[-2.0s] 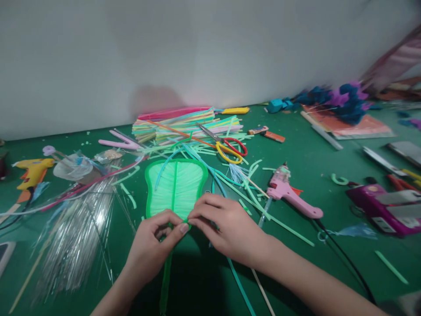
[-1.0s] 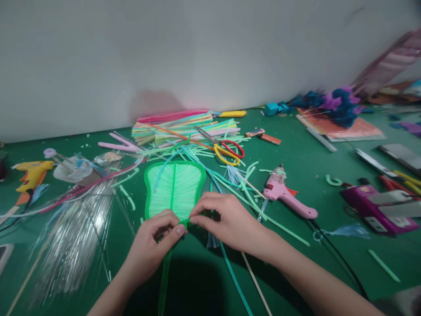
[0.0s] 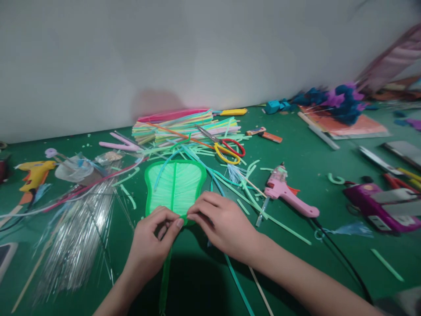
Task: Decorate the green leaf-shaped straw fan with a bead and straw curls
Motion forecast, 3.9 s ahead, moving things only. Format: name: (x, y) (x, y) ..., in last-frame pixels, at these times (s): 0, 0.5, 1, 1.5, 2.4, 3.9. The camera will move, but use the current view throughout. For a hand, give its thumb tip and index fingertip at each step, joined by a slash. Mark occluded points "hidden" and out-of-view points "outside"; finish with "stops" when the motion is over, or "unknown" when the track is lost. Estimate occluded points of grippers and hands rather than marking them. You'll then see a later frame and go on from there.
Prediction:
green pipe cleaner curl: (184, 219) (183, 216) (180, 220) (185, 222) (178, 213) (174, 223)
left hand: (183, 219)/(180, 228) (180, 218)/(179, 222) (181, 221)/(180, 231) (183, 223)/(182, 228) (168, 209)/(172, 214) (166, 243)/(170, 223)
right hand: (191, 215)/(188, 219) (190, 212)/(188, 215) (186, 220)/(185, 224) (191, 218)/(189, 221) (192, 210)/(189, 212) (177, 230)/(181, 236)

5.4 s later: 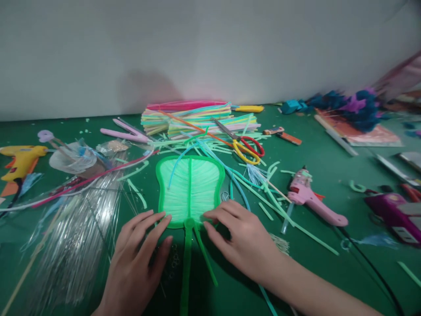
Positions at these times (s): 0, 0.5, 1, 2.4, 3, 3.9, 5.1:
green pipe cleaner curl: (190, 226) (190, 224) (194, 226) (201, 225) (200, 224) (188, 226) (192, 224)
left hand: (166, 237)/(172, 218) (155, 226)/(158, 211) (158, 206)/(157, 194) (205, 225)/(201, 228) (204, 228)/(197, 236) (181, 222)/(175, 217) (187, 225)/(187, 223)
right hand: (208, 223)/(204, 221) (200, 225)/(202, 220) (219, 209)/(222, 205) (210, 225)/(206, 230) (215, 228)/(204, 221) (199, 230)/(199, 235) (196, 234)/(192, 223)

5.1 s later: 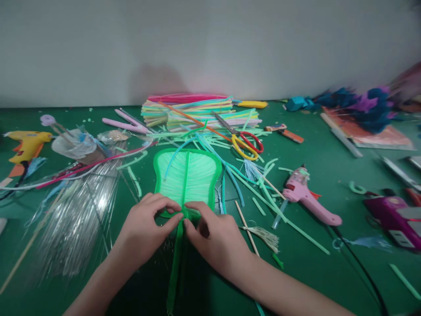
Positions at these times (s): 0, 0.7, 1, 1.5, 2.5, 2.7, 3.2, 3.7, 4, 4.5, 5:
green pipe cleaner curl: (185, 213) (181, 214) (185, 213) (184, 216) (182, 213) (190, 222) (171, 199) (161, 194) (150, 199) (175, 219) (178, 218)
red and yellow scissors: (240, 140) (240, 140) (240, 140) (240, 140) (240, 140) (240, 140) (237, 139) (298, 188) (250, 249) (208, 249) (210, 251)
left hand: (179, 213)/(179, 212) (178, 212)/(180, 210) (178, 211)/(181, 212) (169, 201)/(167, 200) (180, 204)/(177, 210) (186, 221)/(181, 225) (178, 200)/(169, 194) (162, 194)/(163, 195) (146, 193)/(150, 204) (179, 219)/(178, 230) (183, 217)/(179, 232)
right hand: (187, 222)/(184, 212) (186, 223)/(182, 215) (187, 222)/(186, 211) (187, 224)/(186, 212) (184, 223)/(190, 226) (201, 226)/(201, 228) (244, 146)/(244, 134) (296, 180)/(280, 178) (252, 221)/(249, 241) outside/(217, 250) (196, 273)/(212, 259)

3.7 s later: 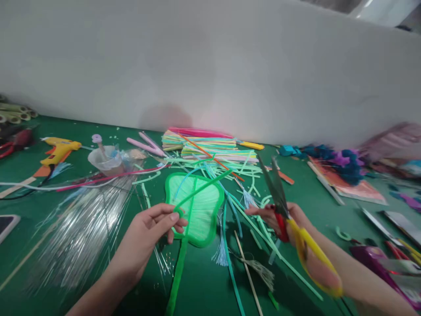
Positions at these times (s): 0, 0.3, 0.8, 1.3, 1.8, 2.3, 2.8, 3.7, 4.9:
green pipe cleaner curl: (178, 212) (173, 215) (189, 237) (191, 237) (195, 234) (196, 233) (196, 234) (195, 240) (180, 231)
red and yellow scissors: (289, 224) (251, 276) (216, 270) (215, 274) (251, 179) (251, 186) stops
left hand: (181, 213)/(178, 214) (173, 210)/(171, 220) (194, 237)/(190, 248) (196, 236)/(189, 251) (199, 236)/(194, 235) (203, 237)/(198, 242) (200, 236)/(195, 241) (197, 237)/(191, 240) (187, 233)/(180, 238)
right hand: (288, 217)/(276, 214) (253, 249)/(249, 271) outside/(220, 275) (203, 292)/(214, 285) (254, 186)/(260, 184) (208, 236)/(196, 234) (204, 237)/(196, 233) (202, 237)/(198, 242) unknown

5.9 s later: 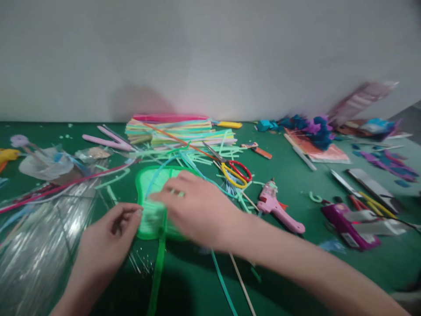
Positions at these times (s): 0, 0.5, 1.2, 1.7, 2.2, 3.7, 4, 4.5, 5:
green leaf-shaped straw fan: (164, 204) (164, 204) (165, 211) (167, 214) (170, 210) (169, 198) (171, 201) stops
green pipe cleaner curl: (141, 211) (160, 237) (173, 168) (174, 162) (165, 153) (176, 230) stops
bent light blue strip: (157, 175) (183, 172) hidden hidden hidden hidden hidden hidden hidden
left hand: (144, 214)/(140, 214) (162, 236)/(159, 237) (174, 165)/(172, 170) (173, 161)/(171, 163) (162, 163)/(162, 163) (162, 144)/(160, 152) (169, 156)/(165, 163) (169, 160)/(166, 165) (172, 229)/(171, 224)
right hand: (174, 187)/(160, 183) (195, 159)/(188, 164) (186, 183)/(187, 176) (181, 170)/(176, 162) (169, 150)/(171, 153) (179, 231)/(178, 232) (179, 229)/(178, 228) (175, 233)/(178, 233) (172, 239)/(180, 229)

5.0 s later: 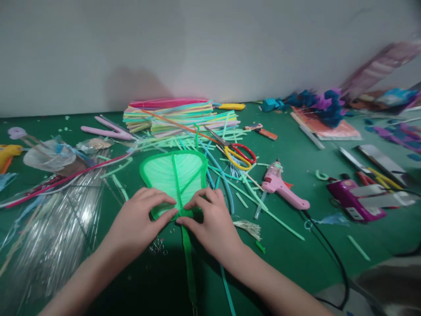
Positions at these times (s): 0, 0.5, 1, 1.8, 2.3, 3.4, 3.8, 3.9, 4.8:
green pipe cleaner curl: (180, 212) (182, 213) (181, 216) (183, 215) (183, 212) (169, 207) (167, 204) (164, 202) (162, 203)
pink hot glue gun: (280, 185) (280, 185) (280, 185) (280, 185) (280, 185) (290, 180) (266, 217) (249, 212) (219, 203)
left hand: (178, 210)/(177, 206) (179, 212)/(179, 211) (178, 211)/(176, 212) (176, 214)/(180, 211) (177, 213)/(181, 211) (167, 208)/(168, 210) (165, 205)/(164, 206) (162, 204)/(161, 204) (158, 205)/(159, 205)
right hand: (179, 219)/(186, 210) (183, 217)/(186, 216) (184, 217)/(185, 213) (180, 222)/(186, 214) (188, 214)/(184, 212) (291, 189)/(296, 182) (238, 225)/(235, 215) (230, 226)/(222, 216) (219, 216)/(222, 217)

